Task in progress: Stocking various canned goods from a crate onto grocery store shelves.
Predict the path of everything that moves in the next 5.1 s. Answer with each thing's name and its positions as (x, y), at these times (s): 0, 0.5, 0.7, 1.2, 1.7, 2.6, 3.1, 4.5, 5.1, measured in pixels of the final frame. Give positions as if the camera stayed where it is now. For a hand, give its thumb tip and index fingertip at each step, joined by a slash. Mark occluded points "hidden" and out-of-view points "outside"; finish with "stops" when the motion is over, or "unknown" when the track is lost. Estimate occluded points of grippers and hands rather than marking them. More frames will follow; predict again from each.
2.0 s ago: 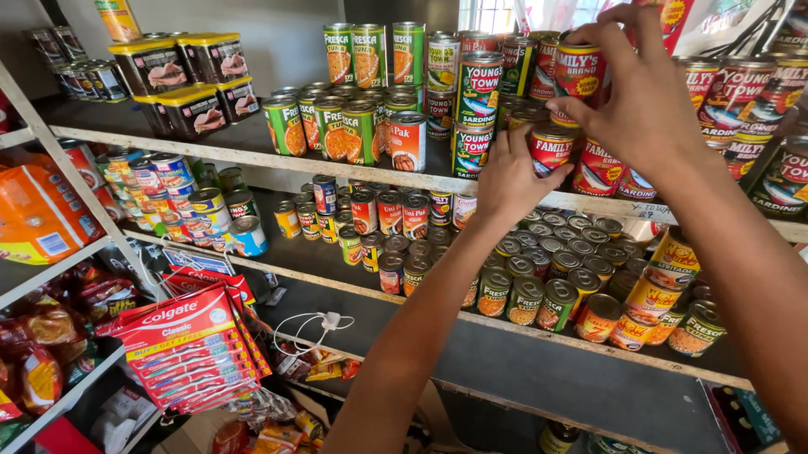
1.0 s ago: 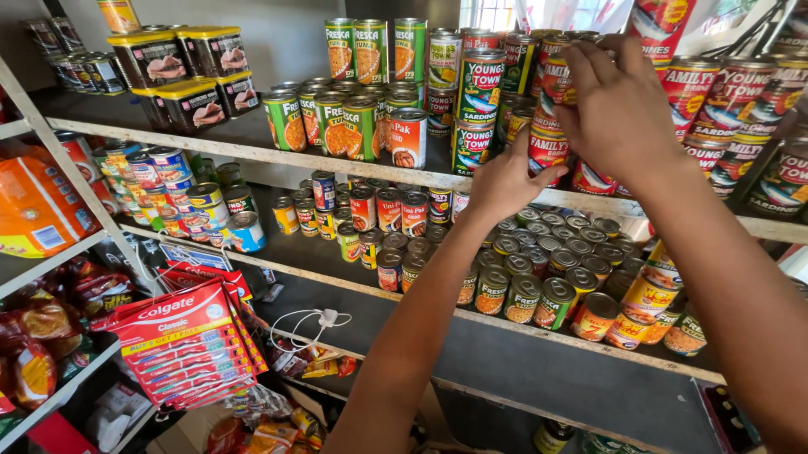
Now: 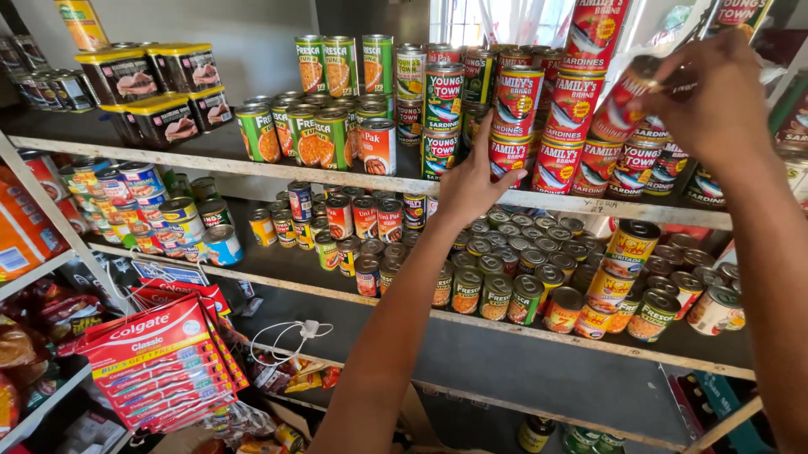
red Family's Brand sardine can: (626, 103) (546, 37) (532, 24) (523, 28) (520, 38) stops
left hand: (525, 173)/(485, 109) (527, 172)/(485, 110) (529, 175)/(486, 110) (528, 177)/(485, 114) (521, 175)/(486, 124) (520, 177)/(484, 115) (521, 169)/(474, 120) (517, 165)/(530, 122) (516, 214)/(503, 179)
right hand: (637, 106)/(666, 87) (564, 39)/(590, 19) (542, 22)/outside (525, 51)/outside (503, 135)/(547, 69) (509, 131)/(574, 60) (576, 163)/(612, 124) (588, 175)/(617, 135) (599, 213)/(624, 192)

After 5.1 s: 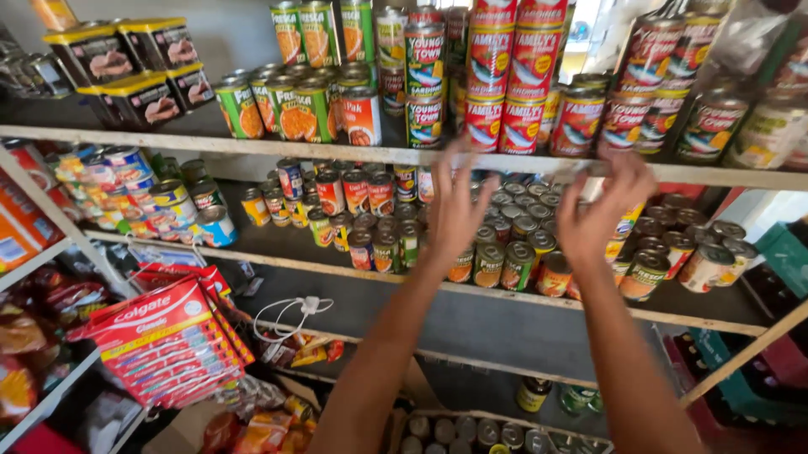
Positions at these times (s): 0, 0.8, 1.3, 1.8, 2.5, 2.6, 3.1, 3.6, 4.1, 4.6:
white and yellow Young's Town can: hidden hidden outside (477, 432) (483, 177) (445, 131) (413, 111) (413, 127) hidden hidden
left hand: (495, 182)/(479, 147) outside outside (459, 419)/(484, 434) (462, 195)/(472, 179) (444, 163)/(441, 139) (427, 143)/(433, 102) (413, 164)/(426, 105) (462, 336)/(460, 317) outside
right hand: (577, 177)/(600, 153) outside outside (497, 425)/(505, 409) (485, 203)/(512, 162) (460, 155)/(508, 98) (437, 135)/(468, 91) (452, 148)/(455, 105) (469, 322)/(467, 309) outside

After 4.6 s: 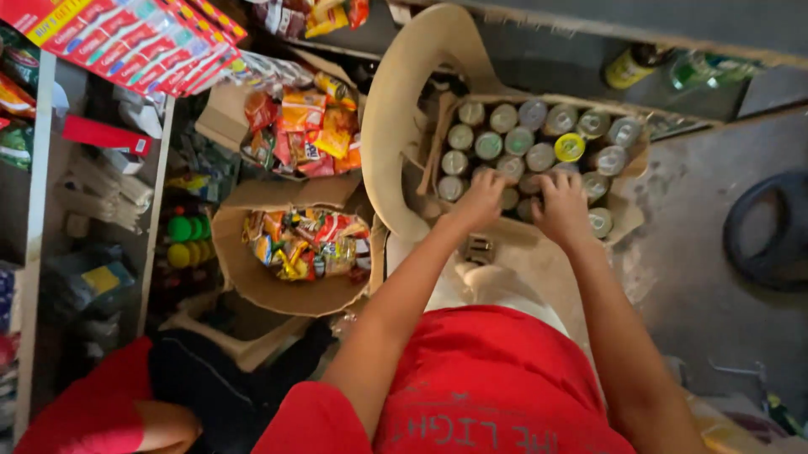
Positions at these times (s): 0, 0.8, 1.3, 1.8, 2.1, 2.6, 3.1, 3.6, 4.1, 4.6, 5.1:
blue corned beef can: hidden (496, 171) (554, 109) hidden hidden hidden hidden hidden hidden hidden hidden
left hand: (497, 202)/(512, 179) (477, 187)/(471, 168) (533, 85)/(553, 91) unknown
right hand: (536, 201)/(535, 178) (495, 191)/(503, 159) (581, 90)/(587, 60) unknown

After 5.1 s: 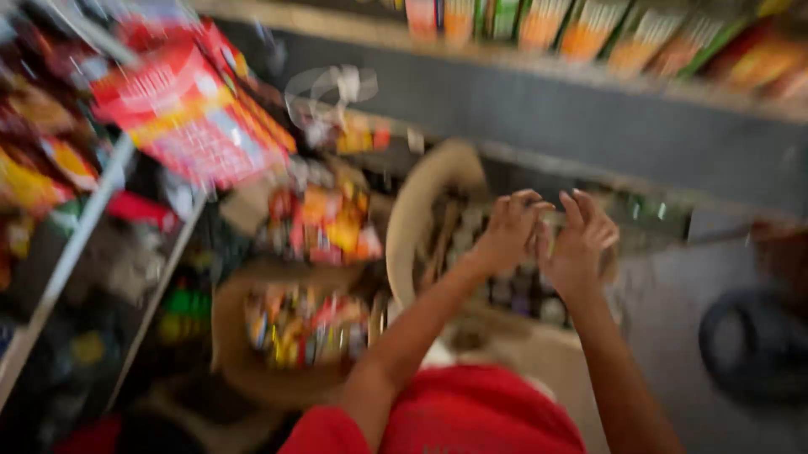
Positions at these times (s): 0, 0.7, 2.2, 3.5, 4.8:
left hand: (540, 228)/(548, 203) (496, 294)/(491, 284) outside outside (501, 311)/(505, 300)
right hand: (549, 222)/(570, 195) (520, 289)/(522, 277) outside outside (522, 320)/(549, 296)

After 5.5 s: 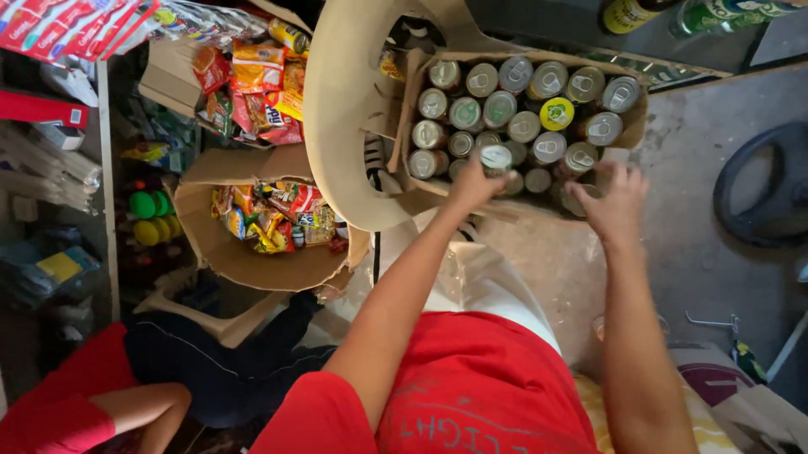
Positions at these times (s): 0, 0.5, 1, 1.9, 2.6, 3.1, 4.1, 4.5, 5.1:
green Fresca tuna can: (495, 161) (488, 163) (470, 157) outside hidden hidden hidden hidden hidden
left hand: (516, 178)/(488, 147) (505, 155)/(468, 138) (470, 135)/(475, 137) outside outside outside (490, 170)/(489, 150) (483, 177)/(467, 148) (457, 117)/(485, 120)
right hand: (569, 181)/(599, 165) (545, 193)/(566, 168) (503, 147)/(511, 128) outside unknown

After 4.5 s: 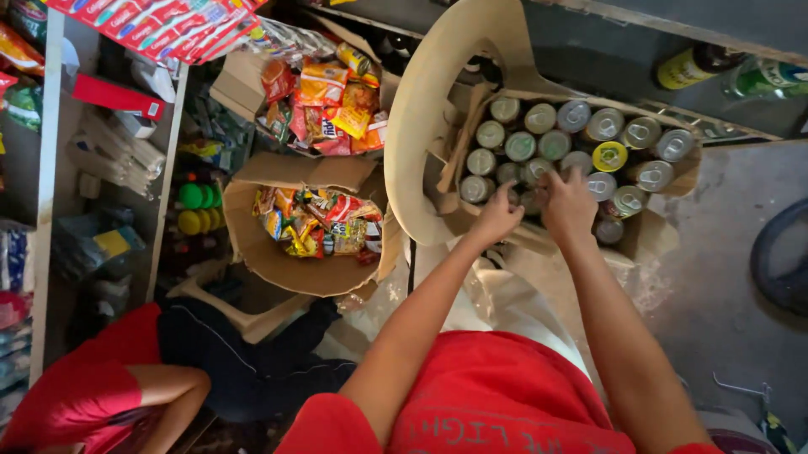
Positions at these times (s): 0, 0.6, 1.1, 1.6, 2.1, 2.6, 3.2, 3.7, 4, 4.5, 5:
green Fresca tuna can: hidden (539, 168) outside outside outside outside outside outside outside outside hidden
red and yellow labeled can: hidden hidden hidden hidden hidden hidden hidden hidden (547, 199) (550, 171) hidden
left hand: (525, 208)/(511, 179) (512, 151)/(538, 157) outside outside outside (637, 55)/outside (537, 210)/(537, 199) (523, 217)/(524, 207) (502, 194)/(502, 190) (539, 146)/(566, 140) unknown
right hand: (536, 194)/(544, 182) (553, 176)/(567, 159) outside outside outside (724, 6)/outside (546, 221)/(559, 199) (566, 196)/(571, 190) (563, 205)/(570, 196) (591, 172)/(605, 144) unknown

